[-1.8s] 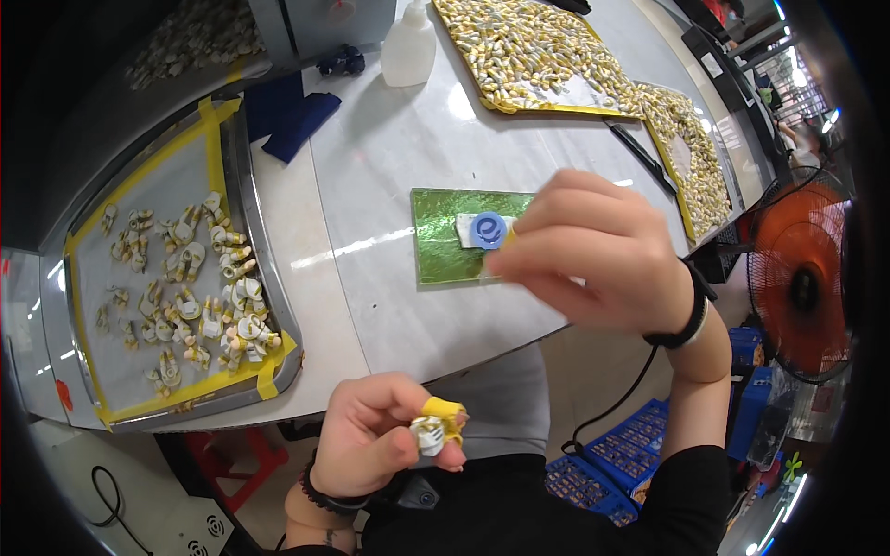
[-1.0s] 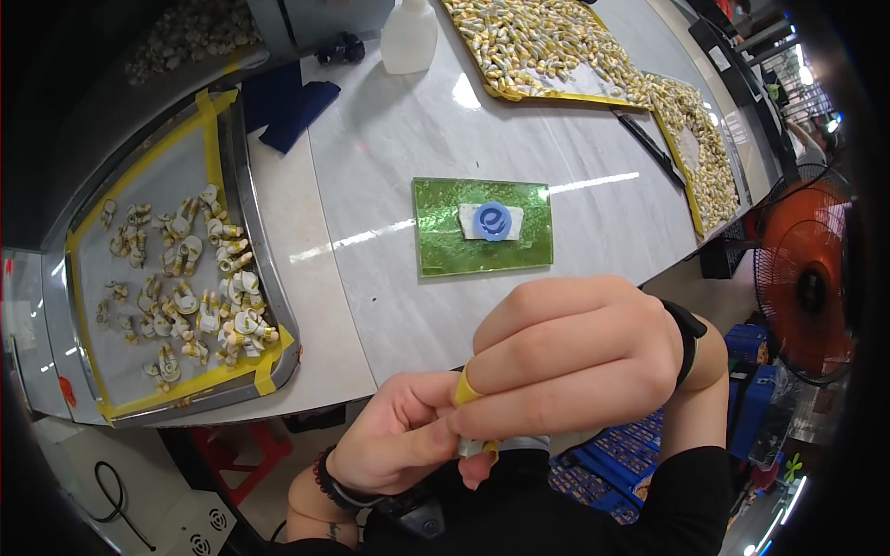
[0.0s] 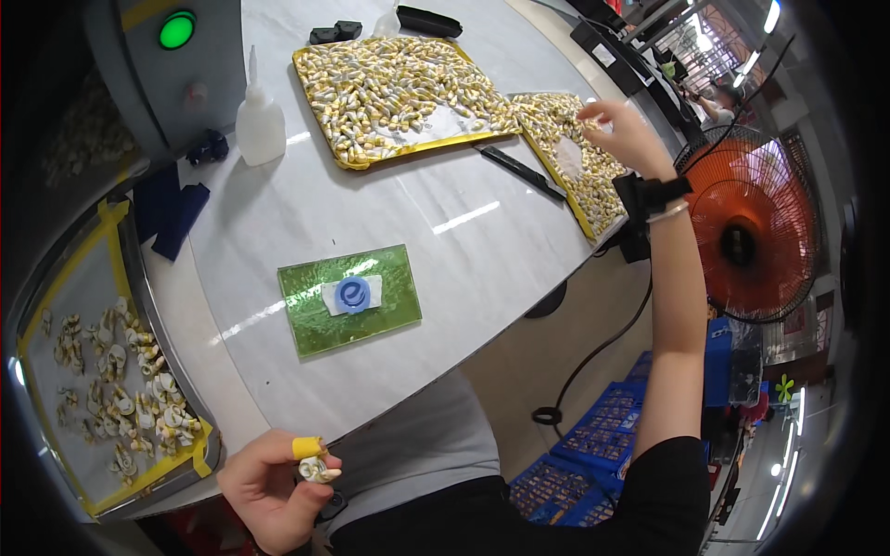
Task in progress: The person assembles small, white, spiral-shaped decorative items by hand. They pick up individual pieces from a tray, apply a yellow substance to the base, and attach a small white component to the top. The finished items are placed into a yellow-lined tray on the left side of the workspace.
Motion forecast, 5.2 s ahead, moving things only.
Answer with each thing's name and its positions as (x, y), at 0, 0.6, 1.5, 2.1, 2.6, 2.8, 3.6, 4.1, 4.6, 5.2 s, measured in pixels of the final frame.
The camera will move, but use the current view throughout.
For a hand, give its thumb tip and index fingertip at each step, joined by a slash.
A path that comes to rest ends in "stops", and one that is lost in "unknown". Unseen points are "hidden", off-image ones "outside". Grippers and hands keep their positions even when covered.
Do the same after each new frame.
white and gold figurine body: (311, 470) (313, 467) (319, 474) (326, 476) (317, 477) (305, 481) (285, 470) (358, 493) (384, 501) (390, 502)
small white and gold figurine arm: (331, 474) (332, 474) (340, 481) (349, 484) (341, 486) (329, 489) (294, 484) (387, 503) (415, 506) (422, 508)
small white and gold figurine arm: hidden hidden hidden hidden hidden hidden hidden (377, 478) (391, 485) (396, 487)
left hand: (331, 487)/(312, 434) (330, 478)/(315, 445) (337, 485)/(322, 451) (342, 491)/(327, 453) (333, 498)/(317, 452) (315, 504)/(307, 452) (291, 502)/(284, 443) (388, 503)/(350, 471) (410, 498)/(379, 483) (404, 487)/(380, 480)
right hand: (588, 129)/(582, 115) (556, 142)/(559, 136) (564, 157)/(566, 152) (570, 145)/(574, 142) (408, 303)/(387, 289) (414, 303)/(380, 286) (379, 289)/(379, 282) (397, 466)/(389, 462) (398, 479)/(417, 478) (402, 484)/(418, 479)

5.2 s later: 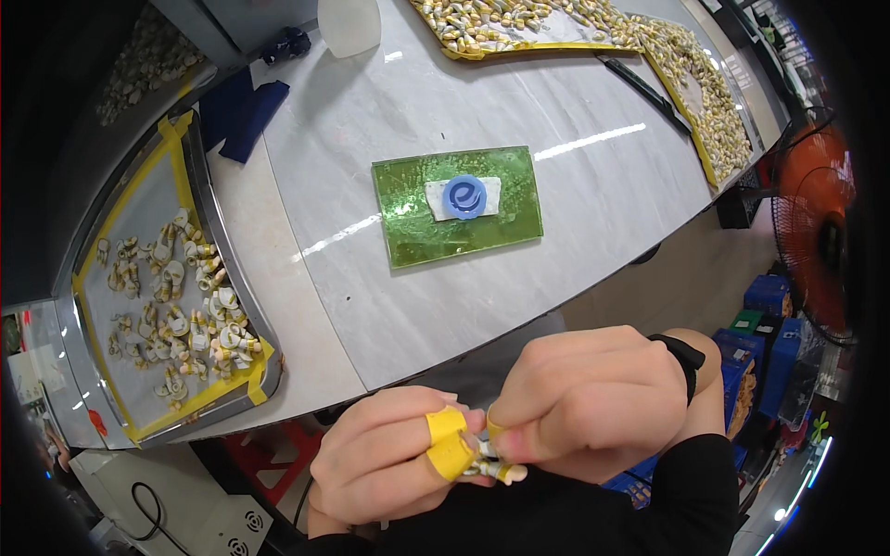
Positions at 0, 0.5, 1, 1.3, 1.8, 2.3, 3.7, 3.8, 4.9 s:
white and gold figurine body: (473, 460) (447, 428) (475, 457) (480, 452) hidden hidden hidden hidden hidden
small white and gold figurine arm: (508, 473) (430, 442) (482, 468) (480, 468) hidden hidden hidden hidden hidden
small white and gold figurine arm: (489, 448) (457, 450) (497, 481) (497, 474) hidden hidden hidden hidden hidden
white and gold figurine body: hidden hidden hidden hidden hidden hidden (432, 451) (430, 445) (390, 440)
left hand: (491, 442)/(469, 434) (467, 452)/(449, 397) (486, 477)/(478, 442) (486, 472)/(477, 433) (151, 343)/(132, 295) (144, 93)/(139, 85) (438, 472)/(450, 424) (437, 466)/(448, 417) (372, 483)/(404, 399)
right hand: (496, 444)/(520, 443) (506, 446)/(503, 425) (493, 475)/(494, 453) (512, 465)/(525, 432) (583, 359)/(625, 333) (642, 333)/(671, 318) outside outside (529, 205)/(503, 194)

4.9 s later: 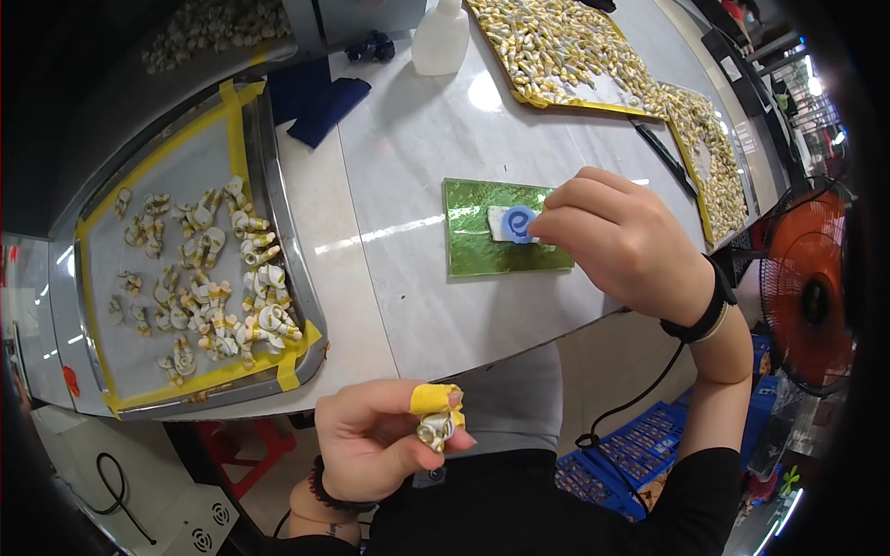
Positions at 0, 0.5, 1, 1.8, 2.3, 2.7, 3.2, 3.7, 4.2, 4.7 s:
white and gold figurine body: (435, 431) (460, 422) (466, 427) (486, 440) (496, 423) (489, 425) (494, 438) (459, 444) (446, 409) (452, 419)
small white and gold figurine arm: hidden (518, 378) (482, 415) hidden hidden (501, 401) (517, 448) (482, 457) (465, 422) (476, 434)
left hand: (420, 471)/(446, 395) (408, 424)/(477, 407) (425, 400)/(479, 420) (455, 418)/(504, 420) (469, 391)/(506, 412) (443, 381)/(505, 409) (507, 469)/(496, 402) (493, 469)/(473, 417) (470, 444)/(445, 381) (470, 454)/(457, 393)
right hand: (566, 239)/(550, 226) (542, 357)/(544, 353) (515, 397)/(506, 403) (504, 412)/(504, 408) (517, 389)/(512, 382) (525, 389)/(516, 376) (557, 440)/(547, 431) (789, 181)/(796, 165) (690, 150)/(694, 148) (630, 181)/(628, 169)

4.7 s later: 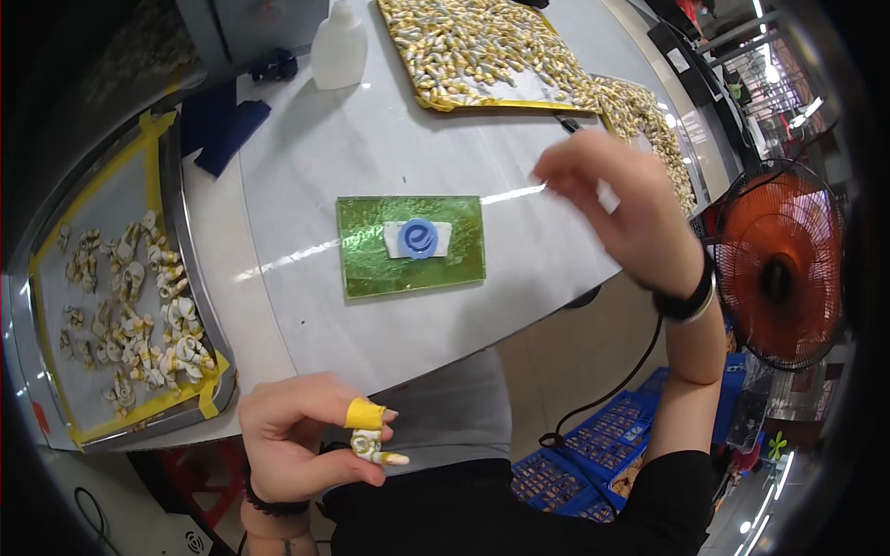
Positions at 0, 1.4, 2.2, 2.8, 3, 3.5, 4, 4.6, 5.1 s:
white and gold figurine body: (366, 443) (372, 438) (432, 471) (407, 441) (417, 452) (424, 468) (428, 467) (427, 464) (432, 460)
small white and gold figurine arm: (392, 459) (402, 457) (460, 481) (398, 478) (404, 469) (431, 476) (436, 475) (439, 468) (443, 463)
small white and gold figurine arm: hidden (453, 278) (439, 459) (425, 468) (430, 480) (450, 491) (449, 491) (450, 488) (454, 483)
left hand: (387, 479)/(370, 417) (412, 490)/(368, 414) (449, 476)/(419, 458) (428, 460)/(391, 419) (420, 468)/(404, 430) (432, 485)/(419, 460) (433, 486)/(422, 455) stops
right hand: (553, 182)/(550, 169) (480, 280)/(470, 277) (446, 453)/(467, 449) (453, 457)/(445, 441) (449, 469)/(440, 442) (438, 479)/(441, 461) (459, 491)/(454, 467) stops

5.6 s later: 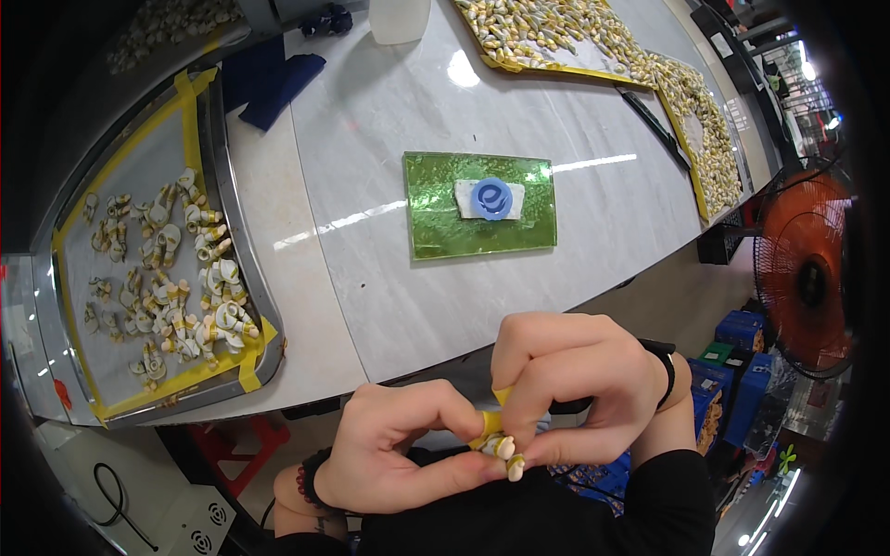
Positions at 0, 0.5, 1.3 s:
small white and gold figurine arm: (506, 448) (500, 434) (491, 435)
small white and gold figurine arm: (516, 467) (509, 455) (499, 457)
left hand: (494, 463)/(481, 441) (487, 456)/(478, 426) (478, 456)/(473, 427)
right hand: (519, 460)/(517, 441) (508, 459)/(515, 432) (517, 443)/(507, 433)

